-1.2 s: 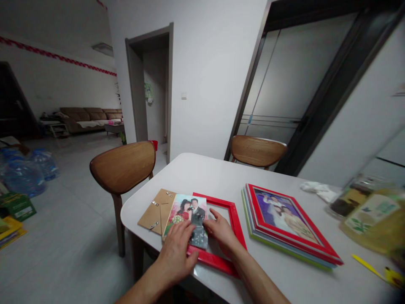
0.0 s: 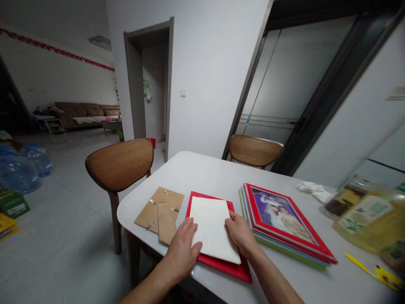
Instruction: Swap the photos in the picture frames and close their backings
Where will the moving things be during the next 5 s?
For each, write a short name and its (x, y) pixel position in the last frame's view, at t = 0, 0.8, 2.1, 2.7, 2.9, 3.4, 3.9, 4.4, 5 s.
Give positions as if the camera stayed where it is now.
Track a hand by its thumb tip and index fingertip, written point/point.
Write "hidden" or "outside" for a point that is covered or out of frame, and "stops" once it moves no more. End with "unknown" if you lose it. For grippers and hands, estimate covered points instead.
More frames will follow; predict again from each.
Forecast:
wedding photo of couple in red dress and dark suit: (212, 227) (212, 226) (211, 248) hidden hidden hidden hidden hidden hidden
brown backing board with stand: (161, 213) (161, 213) (203, 210) (214, 226) (212, 226) (208, 223) stops
left hand: (199, 244)/(199, 225) (203, 249)/(202, 229) (195, 235)/(189, 206) (207, 248)/(208, 236) (204, 246)/(207, 235) (208, 264)/(203, 249) (205, 262)/(201, 248) stops
right hand: (229, 221)/(220, 212) (225, 220)/(229, 218) (222, 226)/(218, 214) (229, 250)/(228, 237) (223, 251)/(223, 237) (217, 248)/(210, 238) (217, 241)/(210, 231) (226, 225)/(221, 226) (195, 214)/(192, 217)

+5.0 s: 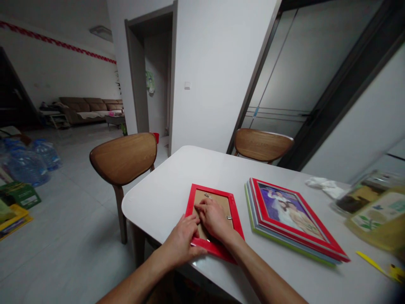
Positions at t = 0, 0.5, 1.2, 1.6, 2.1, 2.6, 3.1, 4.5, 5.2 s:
wedding photo of couple in red dress and dark suit: hidden hidden hidden hidden hidden (332, 189) (319, 208) (236, 172) (236, 172)
red picture frame: (213, 220) (213, 220) (213, 220) (213, 220) (207, 204) (270, 188) (294, 207) (223, 176) (223, 176)
brown backing board with stand: (213, 216) (213, 216) (213, 216) (213, 216) (207, 202) hidden hidden hidden hidden
left hand: (205, 255)/(202, 241) (205, 255)/(201, 242) (206, 257)/(201, 241) (206, 258)/(201, 240) (199, 229)/(190, 226) (263, 192)/(239, 170) (273, 216)/(268, 202) (207, 172)/(198, 159) (238, 158)/(236, 161)
right hand: (198, 208)/(195, 211) (198, 208)/(197, 213) (204, 199)/(202, 199) (208, 191)/(210, 192) (243, 201)/(239, 197) (283, 200)/(275, 193) (319, 212)/(311, 205) (240, 173)/(252, 156) (253, 167)/(244, 164)

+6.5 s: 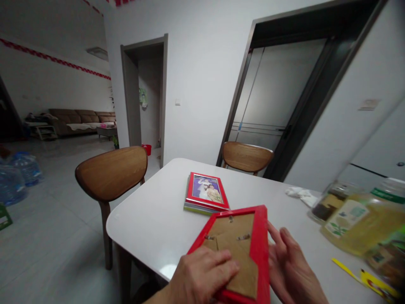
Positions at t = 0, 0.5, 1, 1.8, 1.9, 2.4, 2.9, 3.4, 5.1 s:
red picture frame: (231, 252) (212, 263) (211, 258) (208, 255) (208, 255) (208, 255) (208, 255) (208, 255) hidden
brown backing board with stand: (230, 250) (212, 258) (211, 256) (206, 253) stops
left hand: (231, 294)/(242, 268) outside/(238, 302) (194, 258)/(195, 232) (185, 245)/(188, 225) (185, 245)/(188, 224) (185, 247)/(187, 226) (186, 247)/(188, 226) (185, 247)/(187, 226) (213, 276)/(212, 240)
right hand: (272, 224)/(251, 210) (234, 245)/(233, 229) (231, 251)/(225, 237) (190, 235)/(189, 238) (190, 233)/(190, 238) (206, 223)/(205, 222) (210, 266)/(200, 252) (207, 265)/(204, 248) unknown

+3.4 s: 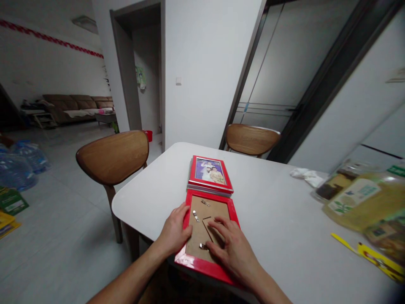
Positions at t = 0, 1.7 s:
left hand: (188, 225)/(191, 206) (217, 250)/(216, 218)

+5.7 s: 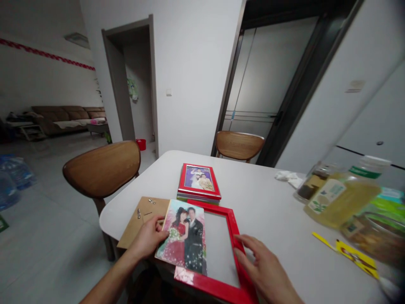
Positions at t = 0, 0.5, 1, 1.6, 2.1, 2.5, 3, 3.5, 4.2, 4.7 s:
wedding photo of couple in red dress and dark suit: (184, 236) (178, 234) (209, 243) (210, 240) (207, 240) (203, 239) (203, 239) hidden hidden hidden
brown backing board with stand: (144, 220) (144, 220) (144, 220) (144, 220) (144, 220) (146, 225) (152, 225) (209, 239) (204, 239) (204, 239)
left hand: (169, 233)/(169, 220) (176, 230)/(175, 225) (206, 252)/(212, 246) (192, 280)/(197, 247) (195, 277)/(201, 256) (140, 266)/(149, 232) (139, 251)/(143, 231) (198, 273)/(200, 254) (202, 298)/(197, 265) (201, 299)/(196, 267)
right hand: (235, 244)/(232, 235) (204, 228)/(203, 217) (211, 216)/(200, 213) (226, 223)/(224, 221) (221, 227)/(228, 227) (204, 227)/(206, 215) (164, 253)/(162, 227) (229, 272)/(224, 253) (209, 279)/(198, 263) (220, 241)/(218, 230)

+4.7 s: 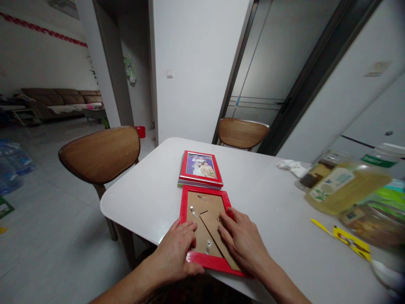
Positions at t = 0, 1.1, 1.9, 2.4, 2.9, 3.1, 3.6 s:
red picture frame: (208, 226) (208, 226) (208, 226) (208, 226) (233, 228) (222, 216) (231, 217)
brown backing board with stand: (208, 224) (208, 224) (208, 224) (208, 224) (232, 226) (220, 212) hidden
left hand: (202, 279)/(197, 250) (203, 279)/(196, 251) (202, 281)/(196, 252) (206, 284)/(202, 250) (222, 285)/(212, 263) (219, 275)/(211, 255) (217, 244)/(204, 202)
right hand: (222, 227)/(220, 216) (194, 219)/(189, 215) (202, 197)/(200, 199) (206, 193)/(206, 196) unknown

